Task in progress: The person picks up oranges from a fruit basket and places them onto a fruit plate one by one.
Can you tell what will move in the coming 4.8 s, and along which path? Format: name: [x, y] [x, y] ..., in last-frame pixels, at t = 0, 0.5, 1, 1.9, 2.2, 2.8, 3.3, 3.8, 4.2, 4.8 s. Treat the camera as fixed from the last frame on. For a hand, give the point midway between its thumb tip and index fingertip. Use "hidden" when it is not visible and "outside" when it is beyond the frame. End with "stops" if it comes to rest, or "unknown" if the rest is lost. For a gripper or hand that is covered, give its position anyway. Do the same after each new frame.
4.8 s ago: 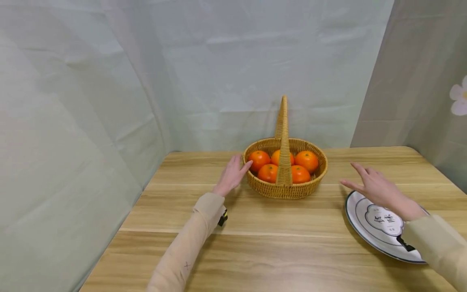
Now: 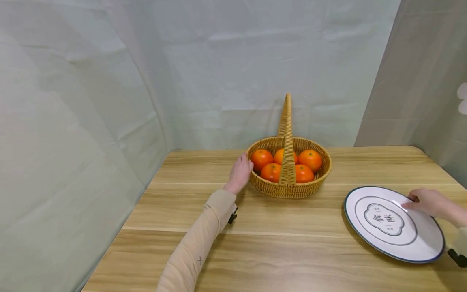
white plate with blue rim: hidden hidden [383, 225] [374, 226] [371, 226] [372, 226] [369, 226] [363, 227] [358, 227] [354, 228]

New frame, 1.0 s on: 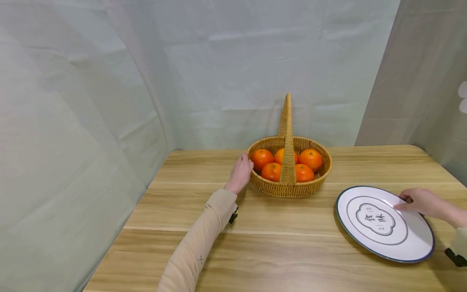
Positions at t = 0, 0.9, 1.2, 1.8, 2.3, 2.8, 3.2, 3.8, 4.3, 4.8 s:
white plate with blue rim: [384, 224] [374, 225] [372, 225] [372, 225] [369, 225] [363, 226] [359, 227] [355, 228] [351, 228] [346, 229]
right hand: [390, 208] [380, 209] [378, 209] [378, 209] [376, 209] [371, 209] [367, 210] [362, 211] [358, 211] [354, 210]

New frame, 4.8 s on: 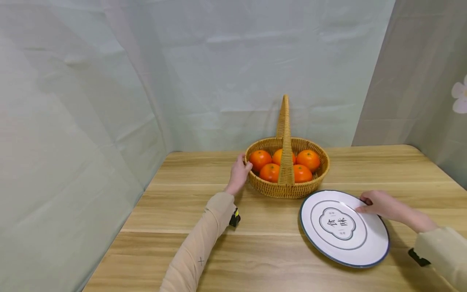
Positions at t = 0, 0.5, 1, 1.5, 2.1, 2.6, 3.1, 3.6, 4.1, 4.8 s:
white plate with blue rim: [344, 229] [339, 229] [334, 231] [329, 231] [323, 232] [318, 234] [314, 234] [310, 234] [306, 234] [302, 234]
right hand: [352, 210] [347, 211] [342, 212] [338, 213] [332, 214] [328, 214] [324, 214] [320, 214] [317, 214] [313, 214]

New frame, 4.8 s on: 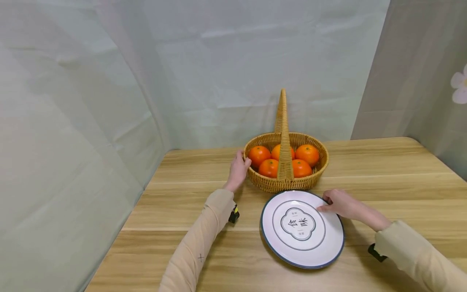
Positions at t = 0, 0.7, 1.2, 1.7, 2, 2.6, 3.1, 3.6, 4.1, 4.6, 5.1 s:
left hand: [239, 155] [239, 155] [239, 155] [236, 153] [235, 156] [234, 164] [240, 174] [245, 185] [253, 199] [256, 208] [258, 211]

